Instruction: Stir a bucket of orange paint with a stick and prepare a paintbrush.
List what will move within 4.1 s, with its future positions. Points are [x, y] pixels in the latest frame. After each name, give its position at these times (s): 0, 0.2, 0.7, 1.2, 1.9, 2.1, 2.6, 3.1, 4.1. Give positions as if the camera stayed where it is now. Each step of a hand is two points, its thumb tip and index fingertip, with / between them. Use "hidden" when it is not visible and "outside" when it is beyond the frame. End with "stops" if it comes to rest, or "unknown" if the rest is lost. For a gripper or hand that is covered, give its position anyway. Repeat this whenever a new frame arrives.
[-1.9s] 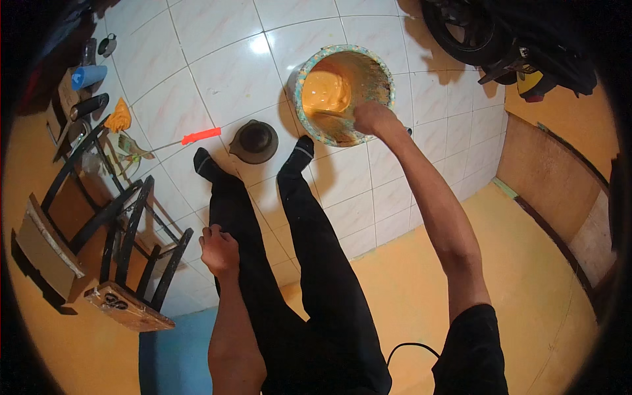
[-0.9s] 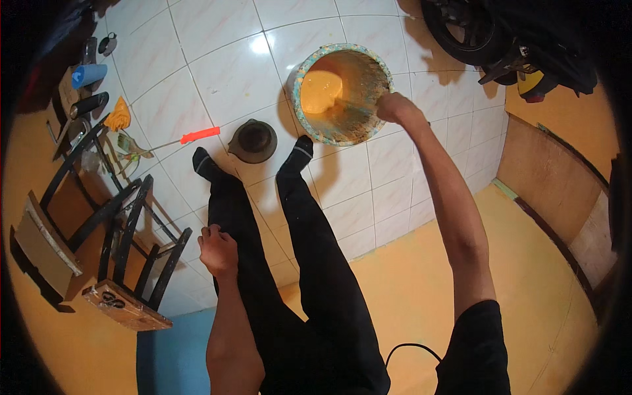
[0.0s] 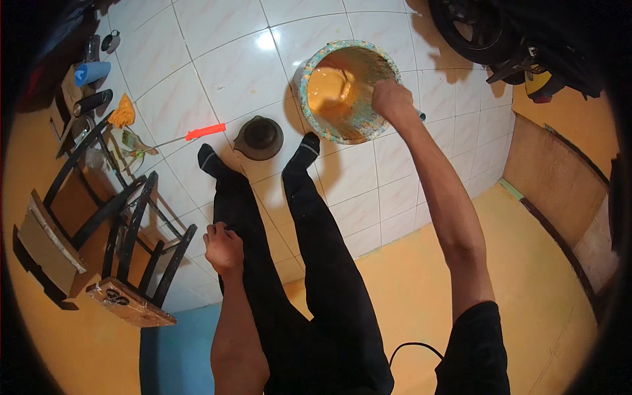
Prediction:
long paint-stained stirring stick: [363, 87] [340, 92] [335, 88] [362, 77] [353, 78] [362, 102] [347, 115] [337, 89] [341, 103]
right hand: [374, 97]/[378, 96] [368, 99]/[371, 102] [364, 98]/[365, 98] [381, 101]/[379, 95] [379, 99]/[381, 102] [377, 108]/[378, 108] [370, 110]/[372, 108] [370, 104]/[368, 105] [378, 109]/[377, 110]

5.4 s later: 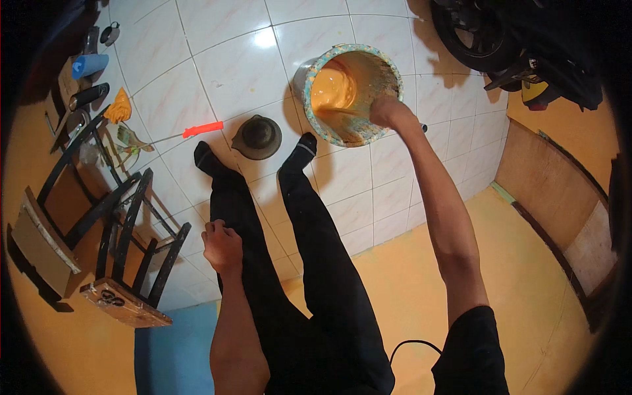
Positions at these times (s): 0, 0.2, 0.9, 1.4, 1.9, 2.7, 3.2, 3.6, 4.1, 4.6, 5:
long paint-stained stirring stick: [354, 114] [363, 82] [338, 98] [364, 76] [373, 106] [356, 113] [348, 91] [356, 85] [362, 115] [366, 83] [374, 100]
right hand: [375, 111]/[377, 113] [379, 102]/[382, 100] [369, 105]/[364, 104] [384, 95]/[383, 99] [387, 109]/[388, 108] [388, 113]/[380, 111] [376, 108]/[373, 110] [380, 106]/[381, 110] [384, 122]/[381, 119] [389, 107]/[389, 102] [380, 119]/[382, 118]

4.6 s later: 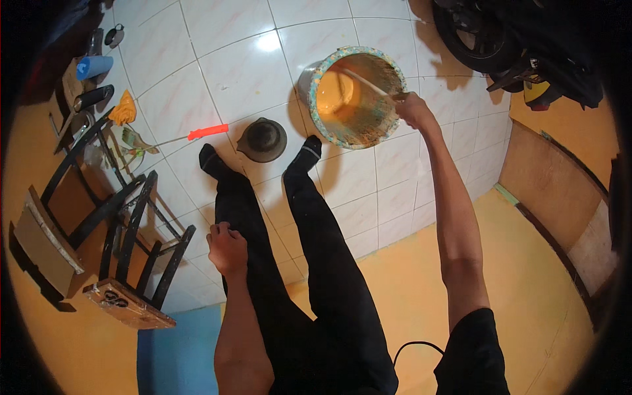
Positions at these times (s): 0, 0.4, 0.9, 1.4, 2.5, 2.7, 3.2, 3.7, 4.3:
long paint-stained stirring stick: [371, 86] [379, 103] [376, 109] [387, 126] [380, 162] [243, 167] [150, 138] [152, 130] [156, 100]
left hand: [230, 232]/[228, 226] [228, 234]/[226, 229] [230, 233]/[228, 228] [229, 234]/[227, 228] [236, 237]/[232, 233] [232, 235]/[229, 232] [241, 191]/[243, 189] [247, 178]/[245, 165] [281, 169]/[271, 158]
right hand: [394, 109]/[394, 105] [385, 122]/[387, 121] [404, 133]/[398, 124] [422, 173]/[416, 156] [408, 259]/[412, 242] [335, 218]/[325, 200] [184, 129]/[171, 122] [176, 121]/[168, 113] [151, 148]/[156, 144]

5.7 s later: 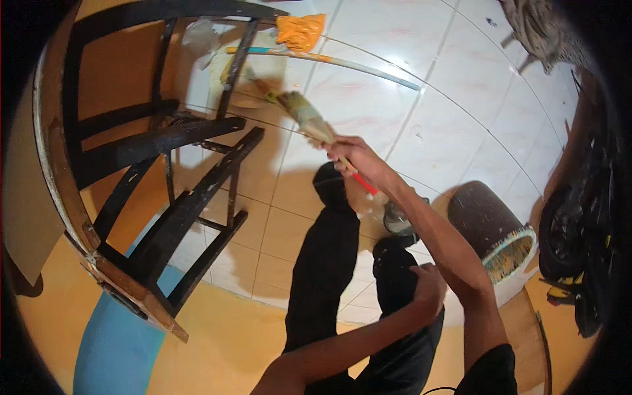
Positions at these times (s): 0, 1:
wide paintbrush with greenish bristles: [312, 123] [469, 351]
paint bucket with speckled rim: [491, 231] [474, 231]
left hand: [430, 289]/[427, 276] [451, 238]/[449, 224]
right hand: [318, 152]/[311, 151] [455, 368]/[453, 351]

